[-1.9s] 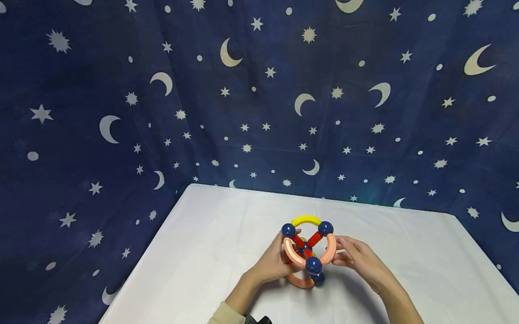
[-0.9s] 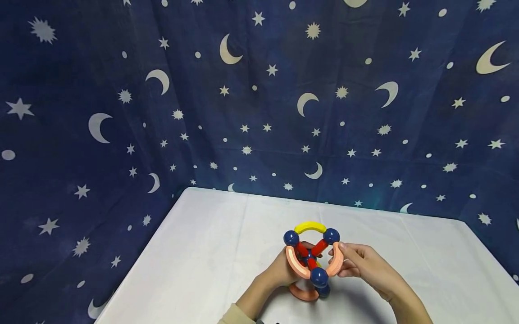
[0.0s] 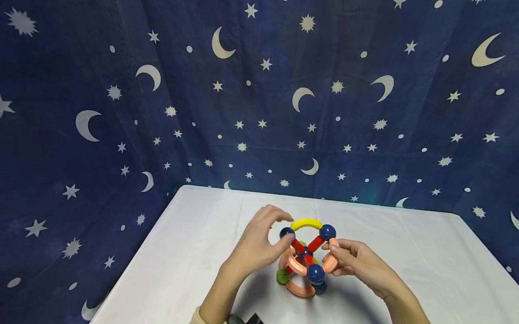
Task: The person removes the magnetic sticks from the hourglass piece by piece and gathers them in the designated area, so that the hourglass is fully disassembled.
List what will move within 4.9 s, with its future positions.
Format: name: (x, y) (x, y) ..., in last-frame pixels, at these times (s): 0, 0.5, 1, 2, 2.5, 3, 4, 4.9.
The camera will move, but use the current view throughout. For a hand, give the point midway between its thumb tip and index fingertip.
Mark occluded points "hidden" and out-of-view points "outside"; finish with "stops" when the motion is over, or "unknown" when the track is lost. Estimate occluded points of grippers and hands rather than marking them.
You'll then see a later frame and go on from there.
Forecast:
left hand: (296, 234) (322, 278) stops
right hand: (329, 249) (327, 253) (327, 259) stops

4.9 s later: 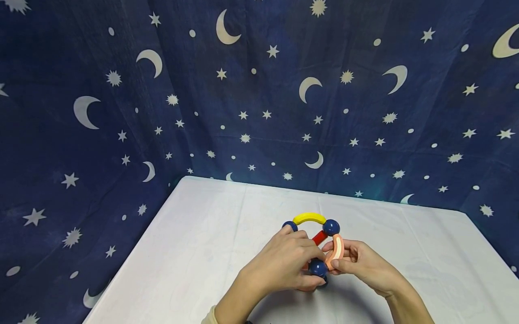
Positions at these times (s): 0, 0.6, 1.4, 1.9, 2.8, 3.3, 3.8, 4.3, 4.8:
pink curved magnetic stick: (337, 252) (338, 252) (342, 253) (367, 245) (363, 239) (361, 240) (358, 240) stops
right hand: (330, 259) (330, 259) (335, 260) (367, 244) (365, 237) (361, 237) (360, 238) (360, 238) (355, 240)

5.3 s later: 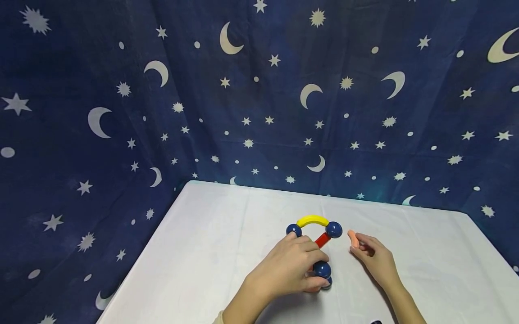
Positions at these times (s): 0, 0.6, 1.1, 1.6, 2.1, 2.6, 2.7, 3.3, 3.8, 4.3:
left hand: (331, 276) (310, 260) (302, 258) (310, 268) (310, 270) unknown
right hand: (356, 242) (365, 234) (336, 246) (317, 277) (316, 275) (315, 273) stops

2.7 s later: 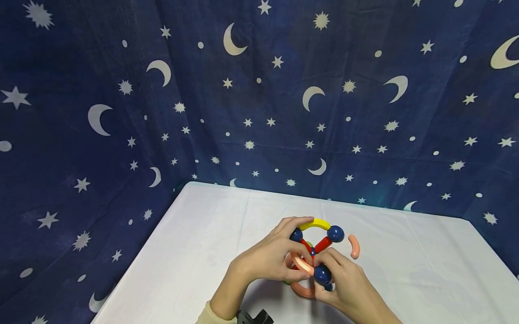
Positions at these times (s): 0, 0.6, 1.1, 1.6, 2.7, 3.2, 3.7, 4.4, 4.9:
dark blue magnetic ball: (323, 275) (323, 275) (323, 275) (324, 275) (337, 264) (386, 230) (395, 237) (390, 243) (388, 243)
right hand: (316, 277) (315, 276) (313, 277) (313, 276) (329, 268) (383, 232) (401, 238) (398, 243) (396, 244)

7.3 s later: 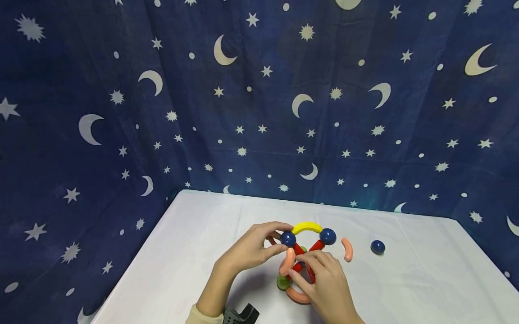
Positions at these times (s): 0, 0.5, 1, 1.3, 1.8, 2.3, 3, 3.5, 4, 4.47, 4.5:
pink curved magnetic stick: (289, 261) (290, 261) (295, 260) (298, 259) (300, 260) (299, 263) (354, 233) (362, 238) (358, 249) (355, 250) (354, 250)
right hand: (294, 270) (292, 266) (297, 263) (299, 261) (299, 261) (299, 264) (352, 227) (365, 231) (362, 245) stops

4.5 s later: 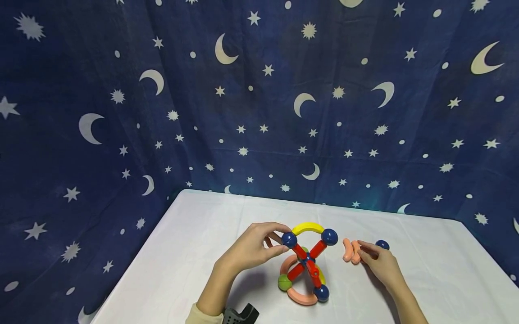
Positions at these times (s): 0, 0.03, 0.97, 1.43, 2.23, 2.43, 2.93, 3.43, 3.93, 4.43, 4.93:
dark blue magnetic ball: (382, 246) (382, 246) (392, 231) (391, 237) stops
left hand: (292, 244) (291, 244) (292, 244) (292, 244) (291, 245) (292, 245) (294, 244) (309, 237) (310, 227) (318, 263) (322, 271)
right hand: (363, 248) (363, 249) (393, 233) (392, 235) (392, 241) (398, 239) (372, 226) (324, 241) stops

